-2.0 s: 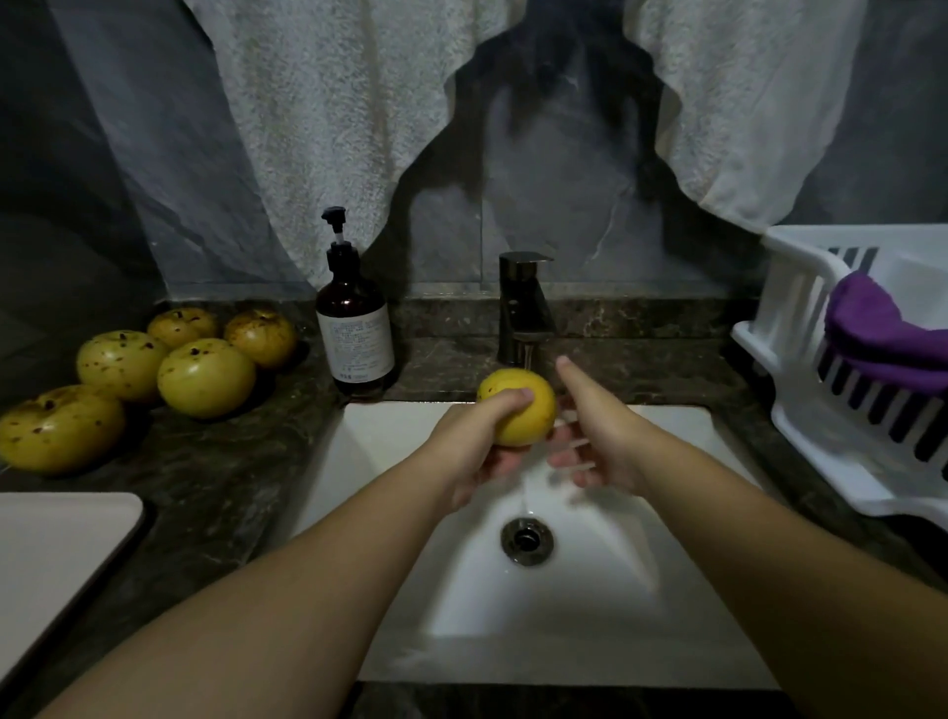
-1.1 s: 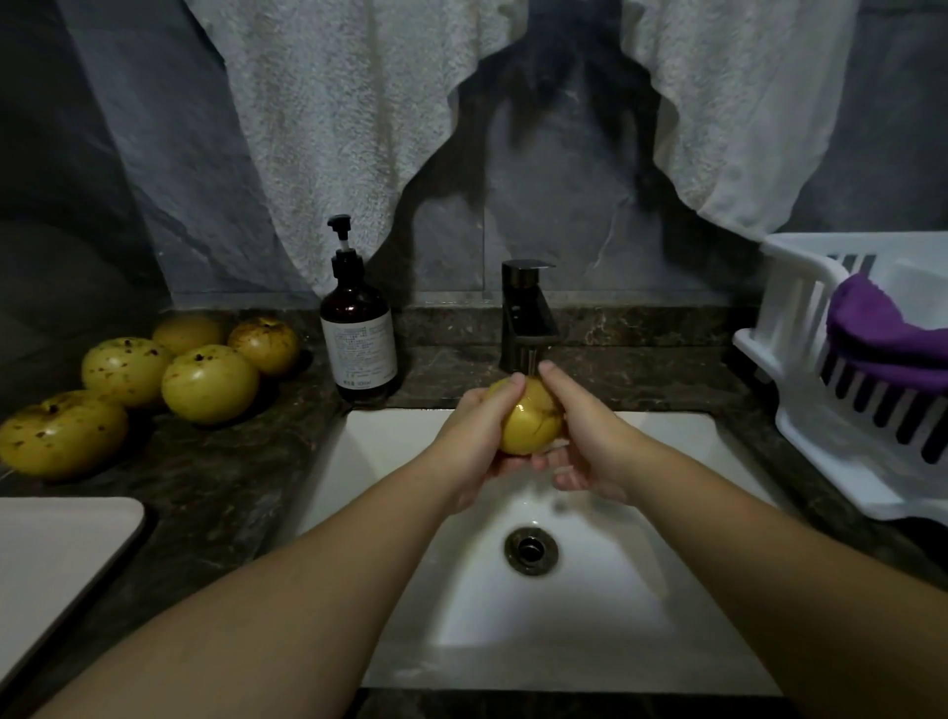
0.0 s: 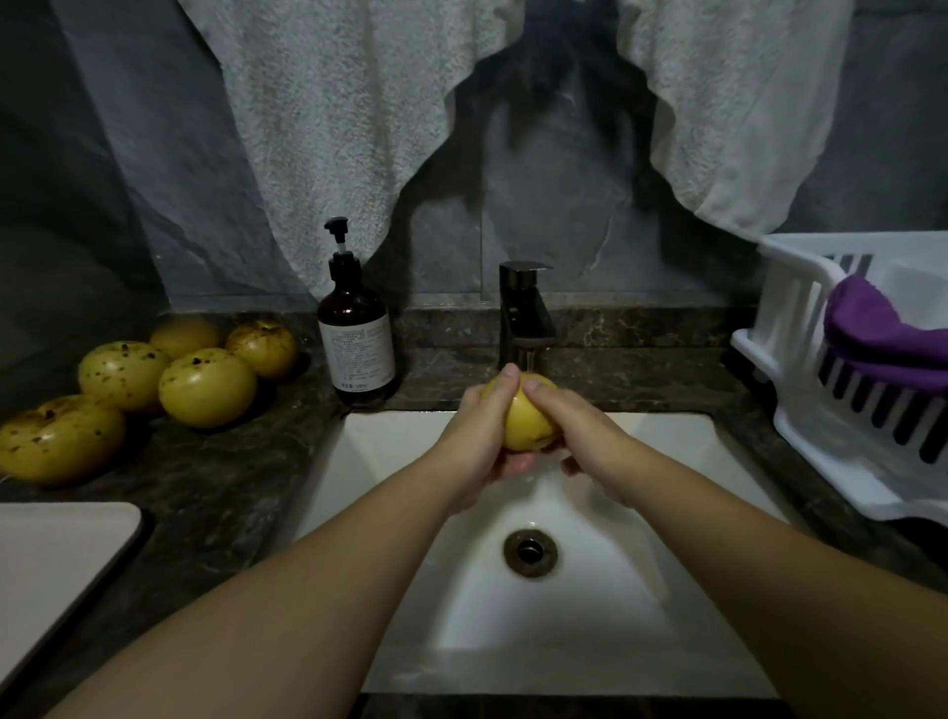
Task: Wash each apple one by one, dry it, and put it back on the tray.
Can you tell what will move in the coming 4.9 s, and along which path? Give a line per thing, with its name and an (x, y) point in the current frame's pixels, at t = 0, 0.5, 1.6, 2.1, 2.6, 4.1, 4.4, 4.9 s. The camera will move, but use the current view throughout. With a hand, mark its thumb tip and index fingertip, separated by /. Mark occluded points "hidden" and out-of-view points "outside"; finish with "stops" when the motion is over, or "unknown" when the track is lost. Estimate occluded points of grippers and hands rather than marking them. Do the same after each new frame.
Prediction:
yellow apple: (524, 412) (523, 416) (523, 414) (525, 420) (527, 420) (546, 408) (546, 420) (534, 417)
left hand: (513, 361)/(515, 387) (513, 362)/(515, 385) (517, 369)/(512, 383) (511, 371)/(520, 396) (520, 375)/(521, 394) (536, 381)/(537, 387) (544, 387)/(535, 391) (528, 374)/(522, 389)
right hand: (522, 376)/(521, 398) (523, 381)/(515, 390) (521, 383)/(514, 393) (521, 389)/(519, 391) (524, 379)/(519, 399) (537, 396)/(537, 393) (546, 374)/(531, 398) (532, 385)/(532, 389)

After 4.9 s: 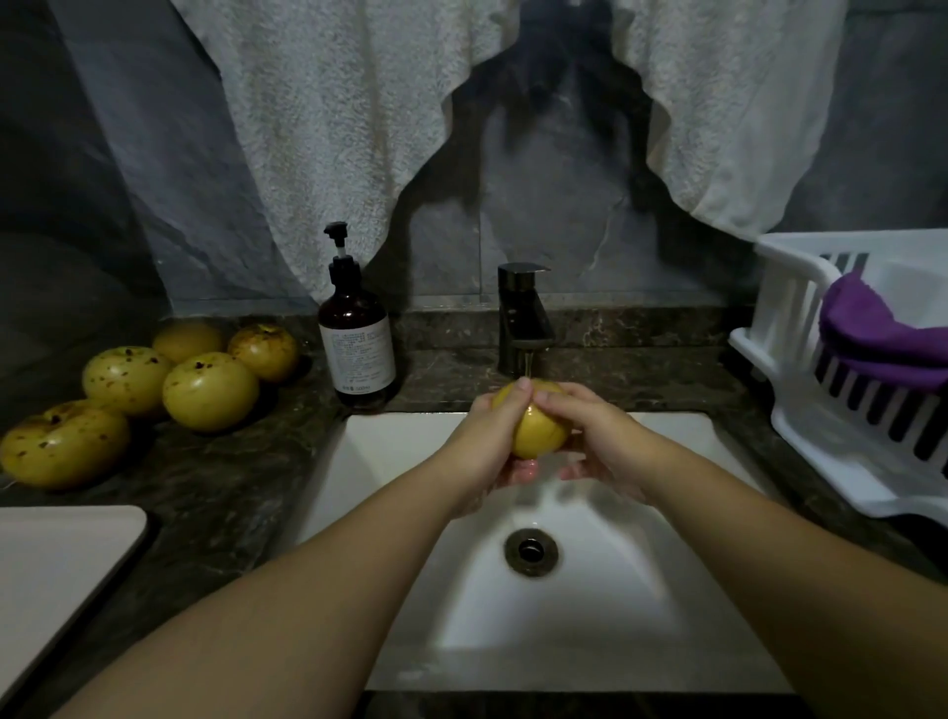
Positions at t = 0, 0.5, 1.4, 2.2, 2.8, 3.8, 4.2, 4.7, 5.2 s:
left hand: (527, 375)/(522, 390) (527, 370)/(526, 390) (526, 374)/(537, 408) (534, 384)/(524, 392) (519, 368)/(523, 383) (526, 372)/(525, 384) (527, 370)/(511, 386) (529, 370)/(524, 393) (517, 382)/(545, 423)
right hand: (531, 386)/(531, 390) (538, 366)/(525, 408) (536, 377)/(533, 401) (536, 382)/(524, 406) (530, 385)/(520, 399) (519, 412)/(538, 370) (515, 412)/(535, 381) (507, 439)/(541, 361) (523, 431)/(534, 367)

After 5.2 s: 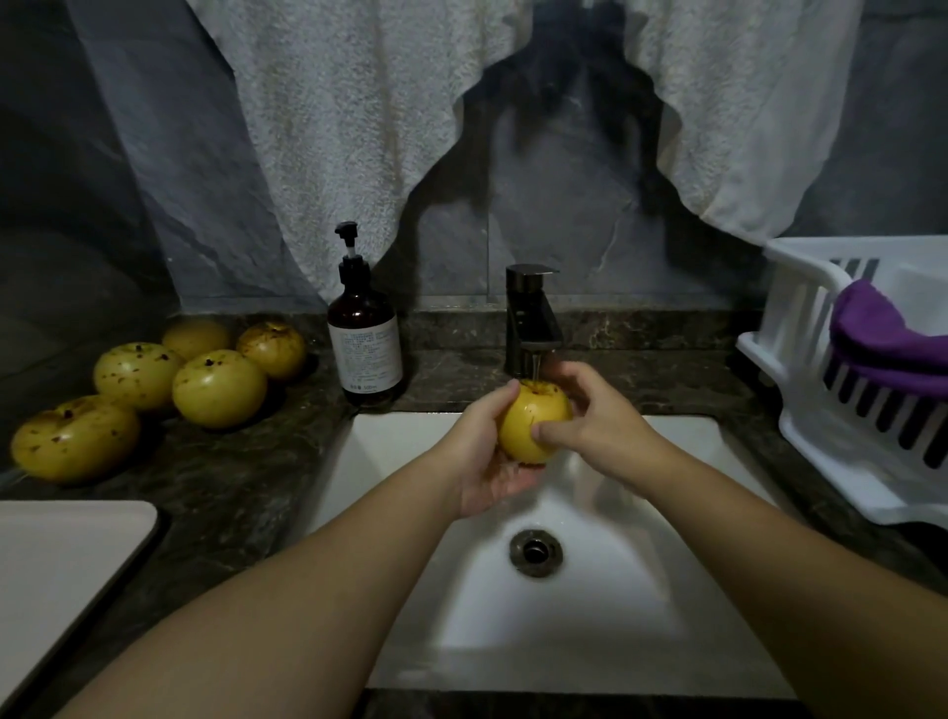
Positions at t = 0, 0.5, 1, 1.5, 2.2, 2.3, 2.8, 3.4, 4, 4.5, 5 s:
yellow apple: (535, 422) (534, 428) (529, 421) (528, 418) (537, 420) (537, 416) (531, 415) (533, 412) (534, 413) (535, 414) (545, 403)
left hand: (524, 383)/(552, 425) (525, 402)/(539, 417) (518, 394)/(536, 406) (521, 379)/(538, 412) (515, 370)/(551, 427) (519, 375)/(552, 436) (521, 382)/(531, 411) (531, 371)/(530, 398) (519, 367)/(536, 406) (514, 368)/(546, 436) (528, 369)/(527, 381)
right hand: (529, 432)/(541, 369) (527, 424)/(536, 394) (518, 436)/(524, 381) (513, 459)/(528, 374) (529, 384)/(533, 386) (539, 370)/(538, 389) (529, 398)/(526, 376) (532, 370)/(524, 376) (519, 390)/(520, 382) (506, 406)/(541, 375) (544, 389)/(550, 389)

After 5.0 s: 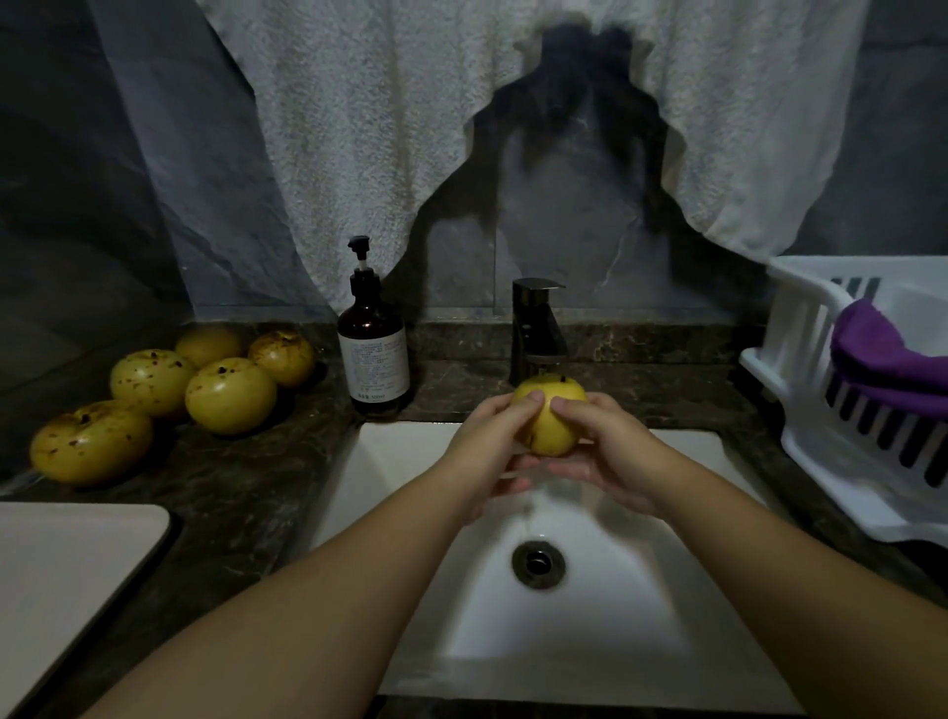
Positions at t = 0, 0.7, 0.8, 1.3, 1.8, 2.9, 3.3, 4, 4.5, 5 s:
yellow apple: (550, 415) (544, 405) (534, 414) (539, 417) (530, 416) (544, 458) (559, 448) (520, 482) (394, 425) (341, 342)
left hand: (533, 382)/(532, 394) (521, 381)/(544, 414) (540, 385)/(544, 412) (548, 394)/(541, 415) (545, 388)/(543, 405) (564, 449)/(538, 428) (541, 398)/(527, 412) (495, 442)/(478, 445) (411, 419)/(379, 399) (340, 325)/(334, 329)
right hand: (548, 402)/(554, 401) (527, 418)/(560, 361) (519, 434)/(550, 368) (517, 444)/(552, 372) (530, 424)/(552, 363) (551, 486)/(544, 396) (537, 492)/(561, 399) (500, 531)/(517, 434) (445, 430)/(454, 401) (348, 220)/(346, 262)

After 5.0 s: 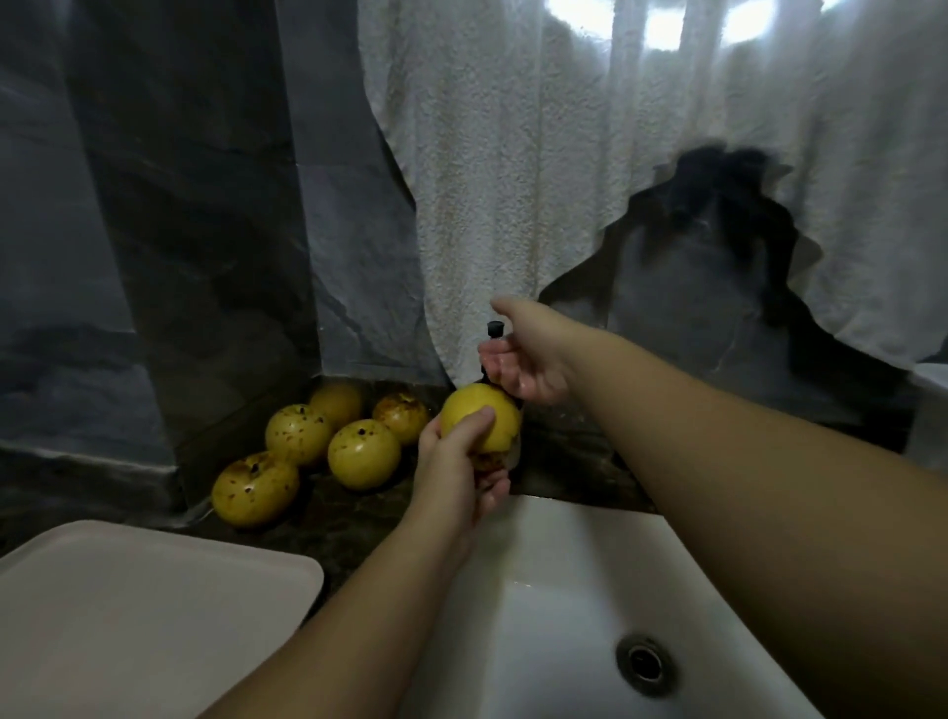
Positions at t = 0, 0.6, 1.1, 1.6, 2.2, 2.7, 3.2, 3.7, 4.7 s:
yellow apple: (480, 421) (483, 411) (493, 415) (493, 411) (494, 413) (568, 464) (645, 530) (656, 549) (665, 522)
left hand: (488, 409)/(467, 405) (489, 400)/(474, 396) (500, 406)/(485, 397) (499, 400)/(483, 393) (501, 403)/(485, 397) (573, 452)/(568, 436) (638, 474)/(653, 504) (644, 490)/(678, 525) (650, 477)/(677, 521)
right hand: (491, 309)/(489, 348) (499, 326)/(495, 337) (511, 329)/(508, 336) (511, 333)/(508, 334) (507, 321)/(502, 337) (559, 403)/(536, 398) (655, 479)/(643, 475) (640, 507)/(632, 476) (638, 534)/(652, 463)

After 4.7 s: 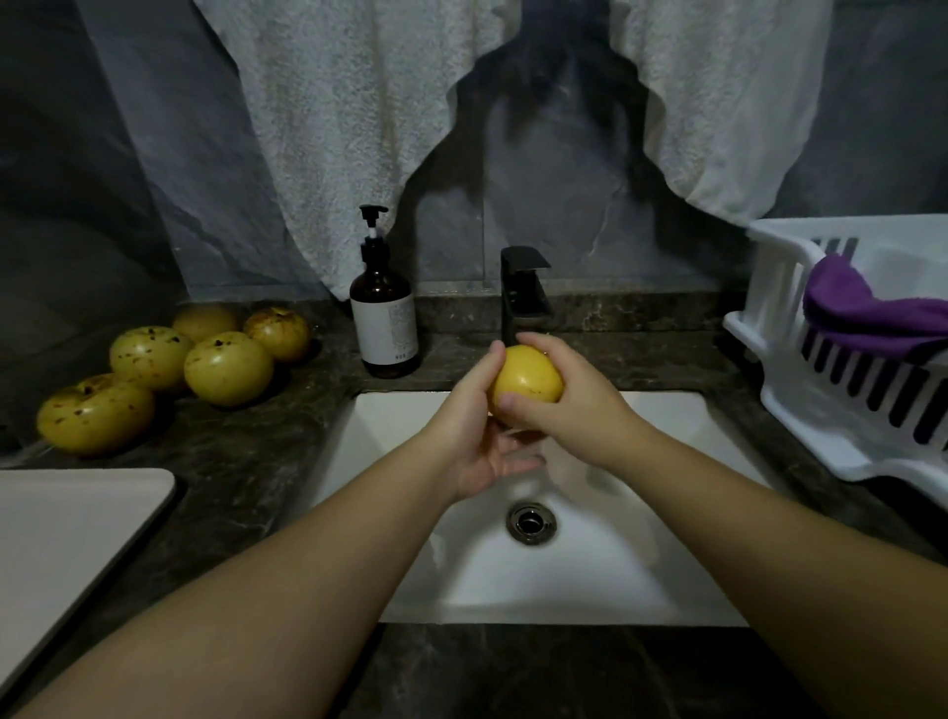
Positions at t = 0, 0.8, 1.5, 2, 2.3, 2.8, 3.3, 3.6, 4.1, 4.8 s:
yellow apple: (526, 385) (526, 403) (518, 402) (528, 406) (527, 406) (527, 402) (526, 406) (527, 403) (524, 404) (530, 411)
left hand: (507, 343)/(542, 386) (506, 353)/(535, 386) (526, 349)/(527, 376) (511, 347)/(522, 372) (506, 345)/(525, 378) (523, 347)/(526, 371) (533, 353)/(524, 375) (532, 356)/(519, 373) (529, 356)/(518, 378) (512, 348)/(523, 388)
right hand: (497, 397)/(512, 333) (512, 366)/(508, 358) (531, 345)/(521, 359) (515, 363)/(515, 364) (521, 356)/(519, 368) (536, 341)/(528, 370) (535, 346)/(522, 375) (538, 343)/(523, 375) (536, 347)/(519, 382) (521, 355)/(521, 377)

